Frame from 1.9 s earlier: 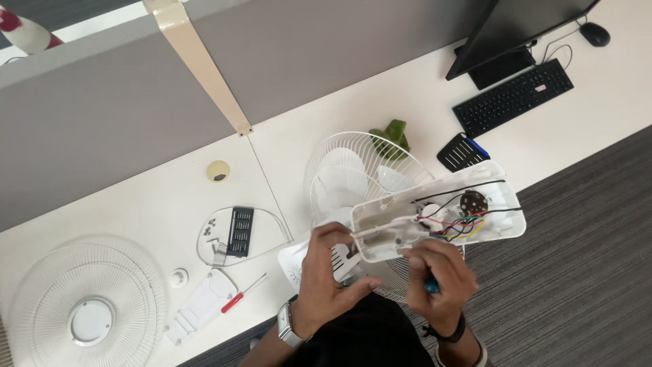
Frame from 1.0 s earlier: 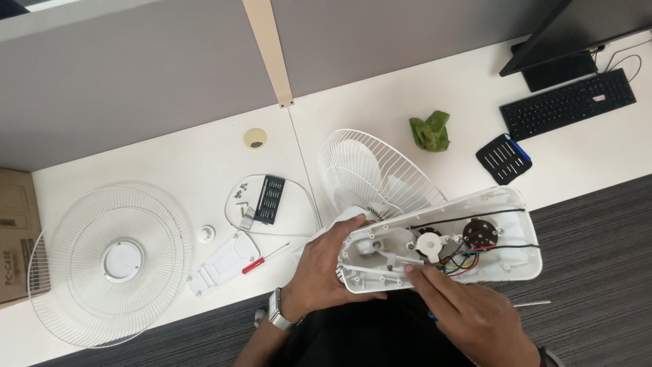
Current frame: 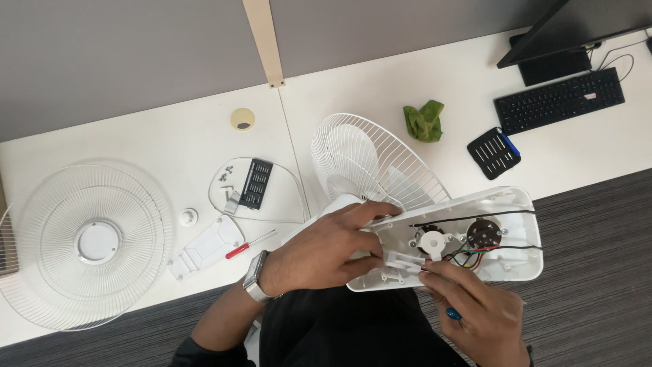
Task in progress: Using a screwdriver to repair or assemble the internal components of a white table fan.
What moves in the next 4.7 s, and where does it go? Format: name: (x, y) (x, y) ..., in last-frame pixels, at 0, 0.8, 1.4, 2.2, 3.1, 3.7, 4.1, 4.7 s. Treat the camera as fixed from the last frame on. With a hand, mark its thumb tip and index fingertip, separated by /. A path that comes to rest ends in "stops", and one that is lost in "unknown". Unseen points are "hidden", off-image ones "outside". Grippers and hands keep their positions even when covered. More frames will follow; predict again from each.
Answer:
white table fan with open base: (420, 239) (433, 217) (428, 210) (434, 205) (437, 207) stops
blue-handled screwdriver: (469, 311) (481, 254) (565, 268) (471, 244) (473, 253) (471, 262) (456, 248) (444, 246)
left hand: (375, 271)/(372, 263) (399, 244)/(396, 233) (395, 229)/(390, 227) (399, 231)/(394, 224) (408, 236)/(391, 228) stops
right hand: (430, 286)/(427, 277) (427, 245)/(431, 237) (569, 246)/(540, 240) (530, 258)/(473, 245) (503, 268)/(499, 232) (459, 267)/(473, 259) (465, 256)/(475, 235) (438, 262)/(452, 248)

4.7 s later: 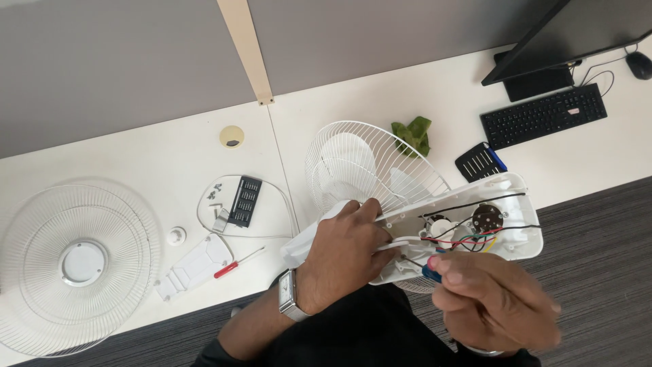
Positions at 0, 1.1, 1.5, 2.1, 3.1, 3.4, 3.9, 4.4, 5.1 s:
white table fan with open base: (426, 228) (421, 221) (417, 216) stops
blue-handled screwdriver: (432, 272) (441, 254) (429, 254) (416, 255) (411, 253) (420, 239) (422, 244) (416, 250) (425, 242)
left hand: (394, 259)/(383, 249) (382, 250)/(380, 239) (381, 240)/(382, 228) (388, 238)/(378, 229) (388, 236)/(380, 228) (390, 238)/(379, 229) (386, 239)/(374, 233) (389, 238)/(384, 229) (389, 239)/(384, 229)
right hand: (426, 288)/(439, 274) (475, 255)/(480, 241) (435, 265)/(455, 241) (418, 273)/(435, 255) (442, 247)/(430, 242) (437, 234)/(426, 219) (425, 248)/(421, 216) (411, 270)/(429, 252) (436, 256)/(446, 232)

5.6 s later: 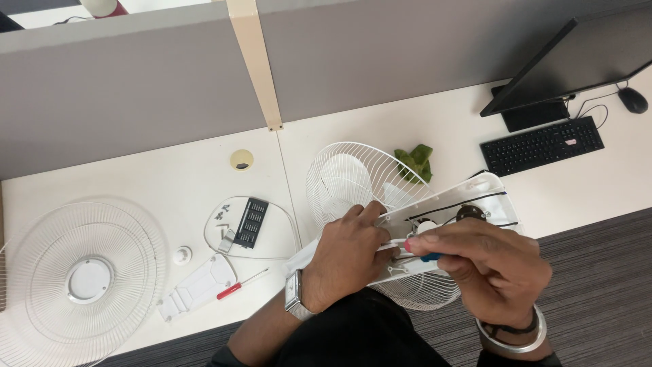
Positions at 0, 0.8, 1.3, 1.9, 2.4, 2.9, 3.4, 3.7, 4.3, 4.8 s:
blue-handled screwdriver: (427, 256) (428, 252) (425, 254) (440, 240) (434, 241) (436, 238) stops
left hand: (390, 256)/(383, 248) (393, 256)/(386, 245) (393, 256)/(385, 245) (377, 252)/(371, 245) (374, 253)/(368, 249) stops
right hand: (433, 249)/(433, 234) (446, 247)/(437, 230) (448, 247)/(439, 235) (405, 260)/(405, 259) (404, 254)/(405, 256) (400, 254)/(398, 256) (404, 253)/(396, 254) (403, 254)/(393, 256) (403, 251)/(394, 253) (401, 251)/(395, 251)

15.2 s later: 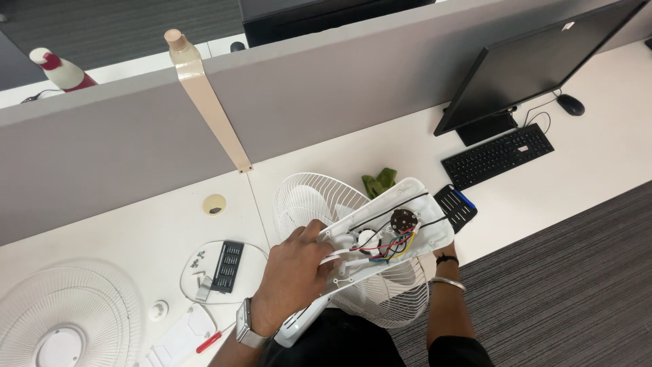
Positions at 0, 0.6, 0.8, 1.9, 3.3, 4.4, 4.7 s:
left hand: (335, 265)/(331, 257) (339, 273)/(333, 268) (338, 276)/(338, 264) (330, 278)/(329, 268) (334, 274)/(331, 257) (350, 276)/(349, 261) (350, 274)/(349, 259)
right hand: (441, 214)/(440, 213) (482, 167)/(475, 171) (371, 237)/(356, 226) (342, 258)/(334, 259) (349, 275)/(347, 262) (362, 270)/(363, 258) (363, 272)/(359, 260)

